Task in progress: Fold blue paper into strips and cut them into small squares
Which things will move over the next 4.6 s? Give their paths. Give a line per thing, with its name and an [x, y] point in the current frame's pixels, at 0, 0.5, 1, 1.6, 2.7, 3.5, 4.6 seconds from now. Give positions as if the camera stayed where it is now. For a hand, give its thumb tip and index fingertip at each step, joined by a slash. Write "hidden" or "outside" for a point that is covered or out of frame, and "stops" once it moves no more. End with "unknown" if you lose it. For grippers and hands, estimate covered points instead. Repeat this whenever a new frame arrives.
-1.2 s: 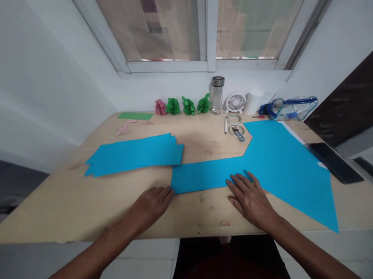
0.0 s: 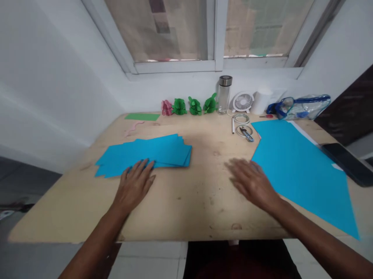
blue paper sheet: [302, 180] [304, 176] [307, 179] [312, 179] [240, 195] [233, 190] [231, 190]
left hand: [151, 178]/[153, 164] [155, 164]/[155, 159] [247, 181]/[248, 177] [257, 178]/[255, 177] [202, 212]/[205, 196] [228, 221]/[228, 195] [228, 219]/[227, 194]
right hand: [236, 182]/[230, 168] [276, 189]/[271, 176] [273, 189]/[270, 178] [277, 187]/[270, 178] [275, 194]/[276, 204] [272, 188]/[274, 173] [268, 186]/[269, 176]

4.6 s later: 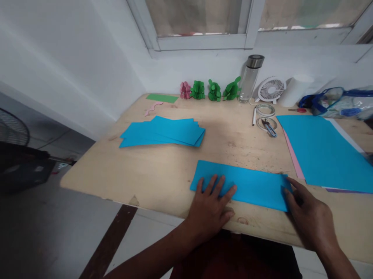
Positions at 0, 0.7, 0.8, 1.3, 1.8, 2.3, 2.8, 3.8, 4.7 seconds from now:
right hand: [285, 189]/[287, 179] [241, 208]/[235, 191] [245, 206]/[239, 190] [247, 203]/[241, 189] [242, 206]/[236, 189] [263, 230]/[258, 205] [259, 234]/[256, 206] [249, 228]/[244, 203] [290, 239]/[287, 215]

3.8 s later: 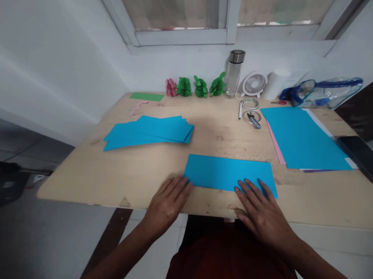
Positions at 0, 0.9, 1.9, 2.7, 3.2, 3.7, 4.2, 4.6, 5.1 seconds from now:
blue paper sheet: [230, 174] [228, 175] [231, 167] [166, 131] stops
blue paper sheet: [300, 138] [300, 138] [300, 138] [300, 138] [304, 137] [301, 137] [279, 139] [260, 161] [235, 164]
left hand: [184, 195]/[192, 186] [179, 189]/[194, 183] [189, 172]/[195, 165] [133, 139]/[137, 136] [136, 146]/[137, 137] [177, 153]/[182, 144] [215, 158]/[227, 145] [215, 156]/[215, 161] [192, 177]/[194, 177]
right hand: [238, 213]/[233, 191] [274, 218]/[270, 197] [257, 187]/[252, 182] [270, 157]/[269, 143] [281, 143]/[282, 145] [273, 144]/[276, 139] [296, 153]/[289, 147] [270, 190]/[252, 181] [277, 190]/[269, 185]

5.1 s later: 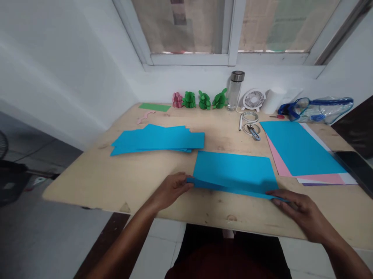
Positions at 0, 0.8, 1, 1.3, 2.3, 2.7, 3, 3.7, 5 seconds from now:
blue paper sheet: [234, 174] [230, 172] [232, 171] [229, 167] [229, 168] [229, 169] [232, 167] [231, 169] [232, 170]
left hand: [193, 184]/[194, 185] [220, 196]/[225, 179] [224, 198]/[226, 177] [222, 191]/[223, 171] [222, 190]/[223, 170] [221, 191]/[223, 171] [222, 193]/[223, 172] [222, 193]/[223, 172] [227, 200]/[229, 178]
right hand: [275, 201]/[267, 196] [262, 172]/[267, 180] [263, 169]/[268, 169] [259, 181]/[259, 164] [254, 191]/[249, 175] [253, 190]/[249, 175] [224, 197]/[221, 181] [263, 203]/[256, 185] [233, 203]/[231, 182]

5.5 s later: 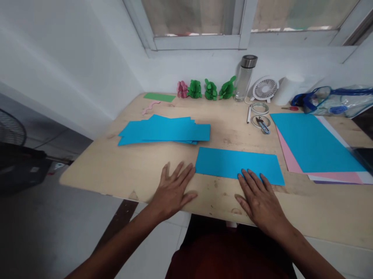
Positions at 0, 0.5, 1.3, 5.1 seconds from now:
blue paper sheet: [239, 165] [238, 165] [237, 165] [179, 133]
left hand: [196, 193]/[197, 170] [197, 176]/[202, 175] [191, 184]/[196, 172] [245, 157]/[263, 113]
right hand: [238, 197]/[237, 175] [236, 193]/[234, 176] [279, 206]/[278, 188] [292, 154]/[296, 147]

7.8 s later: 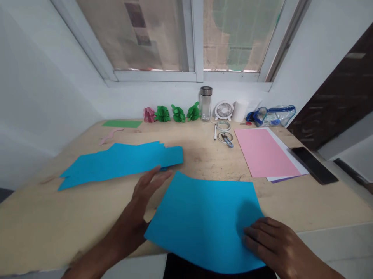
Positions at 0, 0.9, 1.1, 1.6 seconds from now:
blue paper sheet: [210, 221] [206, 201] stops
left hand: [171, 209]/[171, 178] [190, 228]/[200, 208] [192, 228]/[200, 203] [198, 231]/[202, 204]
right hand: [254, 254]/[237, 244] [239, 195]/[240, 196] [239, 195]/[240, 189] [231, 221]/[224, 201]

